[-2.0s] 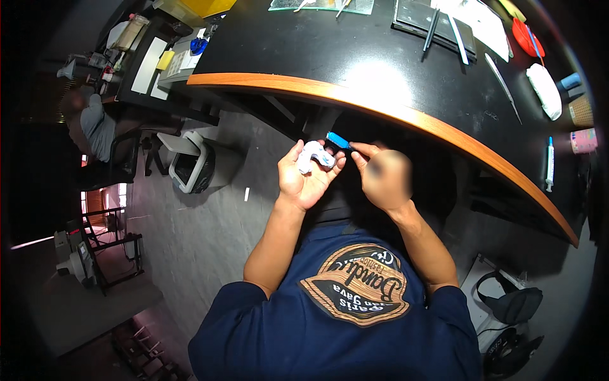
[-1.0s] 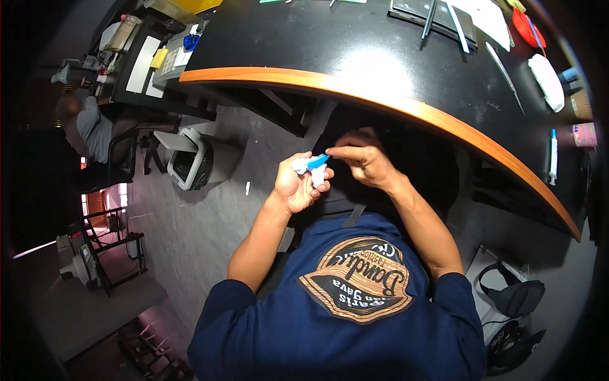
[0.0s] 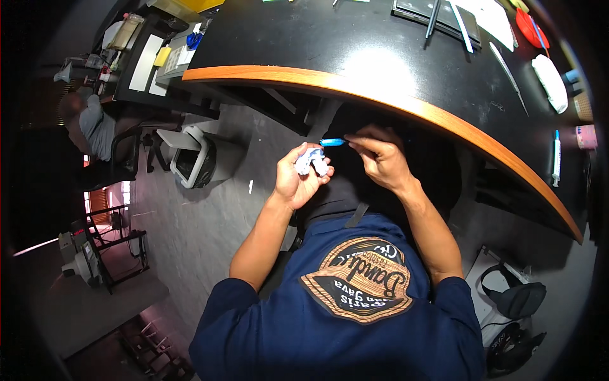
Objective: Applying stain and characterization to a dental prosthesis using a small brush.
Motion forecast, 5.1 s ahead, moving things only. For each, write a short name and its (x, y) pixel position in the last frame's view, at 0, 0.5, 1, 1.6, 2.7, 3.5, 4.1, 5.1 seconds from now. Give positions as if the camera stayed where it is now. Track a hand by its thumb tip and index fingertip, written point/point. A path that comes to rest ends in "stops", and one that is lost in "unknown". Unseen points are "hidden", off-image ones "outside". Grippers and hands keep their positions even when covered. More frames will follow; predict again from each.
white and blue dental model: (311, 160) (304, 158) (294, 159) (282, 143) (276, 133) (324, 28) outside outside
blue toothbrush: (341, 142) (322, 151) (308, 159) (334, 167) (521, 111) stops
metal scalpel: (508, 75) (508, 75) (508, 75) (508, 75) (508, 75) (497, 62) (533, 51) (497, 44)
left hand: (301, 141)/(319, 146) (288, 139)/(308, 137) (275, 146)/(293, 136) (256, 138)/(277, 118) (263, 130)/(271, 111) (327, 25)/(330, 5) outside (458, 13)/outside
right hand: (356, 145)/(346, 137) (338, 157)/(331, 147) (318, 168)/(314, 159) (343, 173)/(340, 163) (521, 87)/(525, 83) (507, 77)/(512, 77) (509, 2)/(509, 17) (466, 15)/outside

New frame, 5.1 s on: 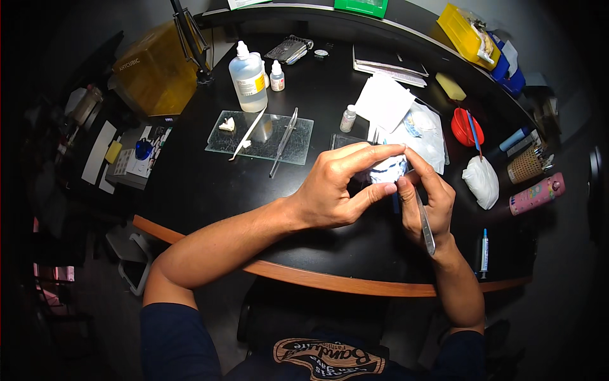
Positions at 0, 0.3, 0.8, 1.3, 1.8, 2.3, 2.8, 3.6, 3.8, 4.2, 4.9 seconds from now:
white and blue dental model: (387, 169) (374, 152) (357, 138) (361, 145) (361, 148) (372, 153) (379, 166) (380, 171) stops
metal scalpel: (422, 215) (438, 228) (446, 214) (428, 214) (425, 212) (440, 211) (437, 226) (435, 229) stops
left hand: (389, 188)/(402, 145) (379, 166)/(388, 127) (363, 155)/(370, 118) (366, 162)/(374, 125) (367, 163)/(376, 130) (372, 170)/(381, 129) (382, 188)/(395, 142) (381, 194)/(396, 145) stops
right hand: (398, 175)/(403, 145) (420, 171)/(411, 147) (437, 163)/(413, 173) (395, 176)/(403, 169) (395, 176)/(403, 165) (400, 177)/(410, 165) (401, 191)/(411, 188) (403, 193)/(413, 199) stops

